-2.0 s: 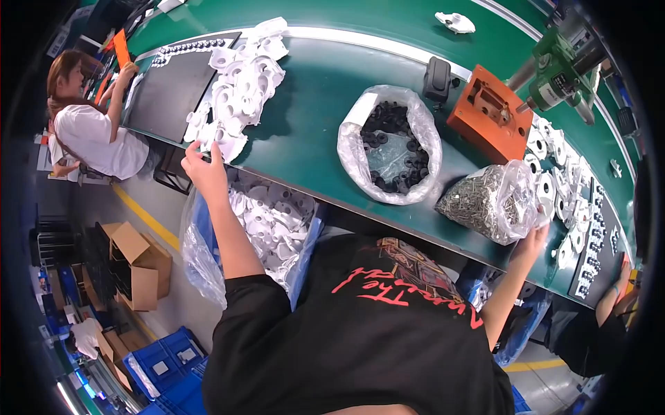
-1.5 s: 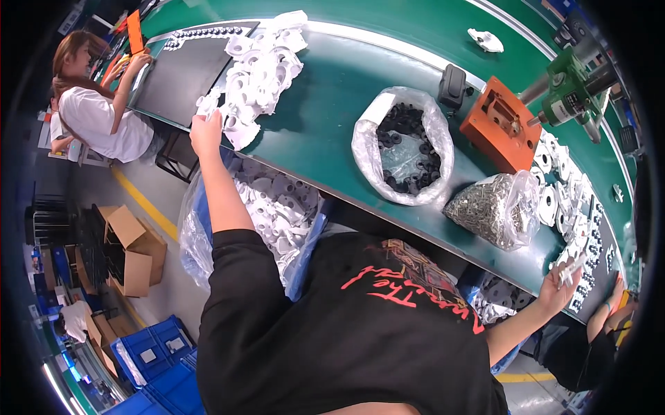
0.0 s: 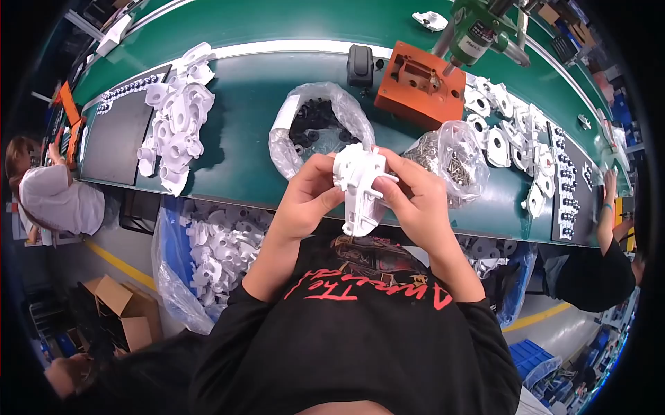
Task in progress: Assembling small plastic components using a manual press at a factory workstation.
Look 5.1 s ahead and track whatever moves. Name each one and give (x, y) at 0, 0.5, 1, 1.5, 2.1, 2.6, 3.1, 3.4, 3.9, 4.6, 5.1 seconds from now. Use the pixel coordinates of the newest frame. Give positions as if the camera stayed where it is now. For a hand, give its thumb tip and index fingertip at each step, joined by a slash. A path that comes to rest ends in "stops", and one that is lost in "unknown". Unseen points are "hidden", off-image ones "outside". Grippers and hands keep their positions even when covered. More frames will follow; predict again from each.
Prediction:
white plastic housing with tube socket: (350, 182) (349, 185) (358, 183) (387, 164) (439, 80) (427, 79) (420, 77) stops
white plastic cover plate: (369, 194) (369, 195) (376, 187) (393, 181) hidden hidden hidden hidden hidden hidden hidden
small black cap: hidden hidden hidden hidden hidden hidden hidden (295, 150) (312, 130) (387, 64) (387, 71)
small metal pin: hidden hidden hidden hidden hidden hidden hidden hidden (445, 159) (485, 171) (493, 175)
left hand: (342, 191)/(343, 172) (338, 188)/(340, 170) (351, 185)/(353, 157) (360, 185)/(353, 169) (419, 81)/(419, 79) (417, 87)/(416, 80) (321, 137)/(318, 126) (297, 153)/(293, 145) (311, 134)/(307, 128) (380, 57)/(379, 56) (382, 59)/(386, 57)
right hand: (377, 182)/(375, 153) (380, 182)/(379, 147) (384, 183)/(380, 149) (446, 169)/(455, 144) (446, 174)/(446, 155) (444, 174)/(446, 161) (444, 170)/(447, 157) (444, 170)/(449, 159) (449, 165)/(451, 160) (495, 173)/(494, 165) (501, 178)/(500, 170)

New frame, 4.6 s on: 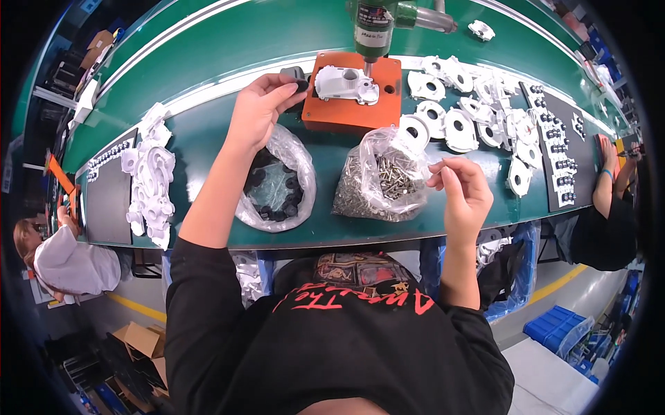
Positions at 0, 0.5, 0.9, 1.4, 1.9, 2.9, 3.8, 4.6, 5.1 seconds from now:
small black cap: (300, 86) (309, 90) (259, 89) (330, 59) (369, 80) stops
small metal pin: (433, 169) (449, 169) (457, 164) (467, 167) (485, 185) (373, 72) hidden hidden hidden
metal press lever: (439, 5) (439, 5) (439, 5) (439, 5) (439, 5) (439, 5) (439, 5) outside (444, 83)
left hand: (290, 83)/(291, 80) (301, 79)/(305, 76) (252, 92)/(252, 83) (323, 51)/(321, 54) (368, 72)/(364, 69) (363, 129)/(359, 88) (364, 133)/(362, 93) (363, 133)/(352, 95) (363, 134)/(351, 93)
right hand: (445, 169)/(443, 159) (459, 170)/(457, 161) (466, 165)/(464, 157) (475, 170)/(473, 160) (492, 187)/(492, 180) (379, 72)/(379, 68) (378, 95)/(373, 82) unknown

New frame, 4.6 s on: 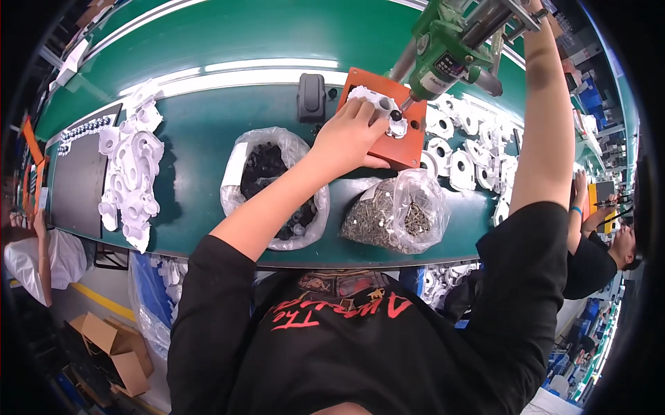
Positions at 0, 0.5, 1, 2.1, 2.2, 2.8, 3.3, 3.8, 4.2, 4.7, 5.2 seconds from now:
white plastic housing with tube socket: (379, 107) (376, 107) (395, 116) (341, 93) (340, 93) (276, 62) stops
small black cap: (396, 115) (396, 115) (396, 115) (334, 76) (334, 76) hidden hidden hidden hidden hidden hidden
metal press lever: (499, 36) (488, 149) (517, 66) (501, 59) stops
white plastic housing with tube socket: hidden hidden hidden (136, 234) (136, 234) (136, 234) (144, 207) (360, 264) (378, 258) (409, 235) (393, 234)
white plastic cover plate: (501, 213) (501, 213) (501, 213) (495, 211) (495, 211) (493, 214) (513, 188) (373, 259) (392, 254) (424, 234) (403, 235)
left hand: (378, 161)/(378, 123) (378, 162)/(378, 121) (381, 116)/(380, 94) (330, 90)/(332, 67) (330, 89)/(330, 65) (247, 86)/(228, 64) (145, 206)/(136, 192) (343, 246)/(356, 235) (363, 269)/(357, 218) (388, 267)/(395, 225) (368, 245)/(380, 213)

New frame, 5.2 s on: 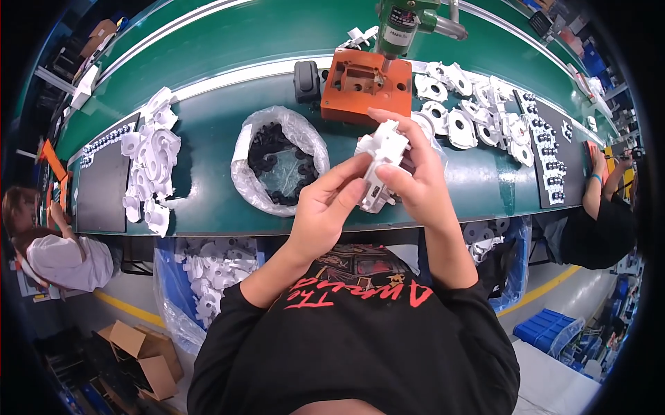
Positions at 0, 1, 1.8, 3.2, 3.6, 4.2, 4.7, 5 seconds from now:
white plastic housing with tube socket: (375, 163) (359, 84) (376, 78) (362, 80) stops
white plastic cover plate: (389, 166) (364, 94) hidden hidden hidden hidden hidden hidden
small black cap: hidden hidden hidden (347, 62) (378, 80) (367, 78) (375, 83) (375, 83)
small metal pin: hidden hidden hidden (416, 157) (451, 157) (435, 145) (400, 71) (378, 72)
left hand: (357, 182)/(367, 154) (341, 100)/(345, 86) (373, 91)/(371, 82) (344, 58)/(338, 61) (382, 74)/(378, 69) (370, 70)/(370, 65) (337, 104)/(339, 84) (362, 109)/(357, 82)
right hand: (379, 169)/(377, 117) (391, 166)/(392, 154) (406, 163)/(404, 154) (420, 162)/(423, 157) (455, 160)/(460, 155) (440, 154)/(441, 147) (405, 76)/(404, 73) (382, 73)/(383, 71)

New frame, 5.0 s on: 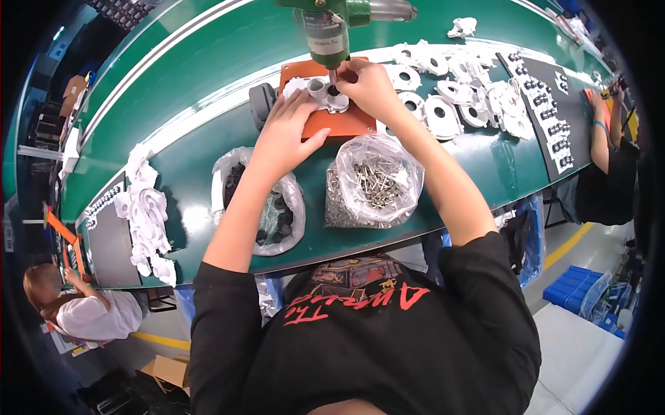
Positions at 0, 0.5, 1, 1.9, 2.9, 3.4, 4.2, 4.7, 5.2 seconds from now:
metal press lever: outside outside outside (425, 63) outside stops
white plastic housing with tube socket: (315, 93) (315, 93) (323, 91) (317, 95) (255, 46) (265, 56) stops
white plastic housing with tube socket: hidden hidden hidden hidden hidden (146, 201) (160, 180) (312, 166) (315, 175)
white plastic cover plate: hidden hidden hidden (415, 106) (440, 116) (450, 118) (427, 123) (343, 164) (346, 172)
left hand: (323, 127)/(311, 99) (333, 130)/(318, 103) (336, 140)/(320, 107) (326, 140)/(311, 109) (262, 54)/(253, 49) (169, 184)/(145, 175) (158, 191)/(150, 186) (319, 173)/(281, 147) (317, 179)/(309, 164)
right hand: (338, 78)/(340, 75) (353, 91)/(347, 81) (370, 101)/(345, 85) (463, 150)/(464, 130) (435, 106)/(438, 99) (441, 129)/(443, 108) (453, 110)/(437, 87) (345, 155)/(322, 141) (349, 150)/(323, 150)

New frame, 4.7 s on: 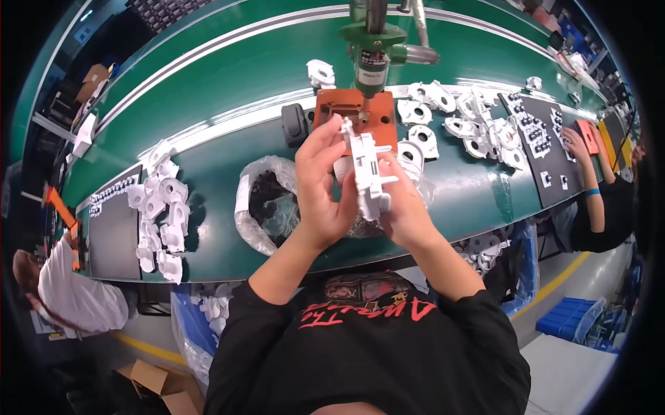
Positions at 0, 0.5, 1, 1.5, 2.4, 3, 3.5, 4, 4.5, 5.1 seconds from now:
white plastic housing with tube socket: (351, 168) (349, 178) (351, 166) (349, 123) (346, 119) stops
small metal pin: hidden hidden hidden hidden hidden (393, 173) (440, 174) (386, 115) (367, 110) hidden
left hand: (357, 173)/(335, 146) (351, 181)/(349, 166) (334, 188)/(334, 171) (335, 134)/(337, 130) (277, 216)/(274, 207) (280, 153)/(276, 153) (356, 110)/(353, 105) (358, 112)/(358, 104) (368, 151)/(350, 117) (365, 162)/(351, 129)
right hand: (375, 164)/(356, 153) (378, 161)/(354, 162) (353, 185)/(387, 123) (383, 202)/(381, 190) (398, 178)/(397, 172) (404, 176)/(401, 173) (446, 175)/(448, 166) (389, 117)/(388, 113) (369, 114)/(370, 108) (381, 133)/(368, 115)

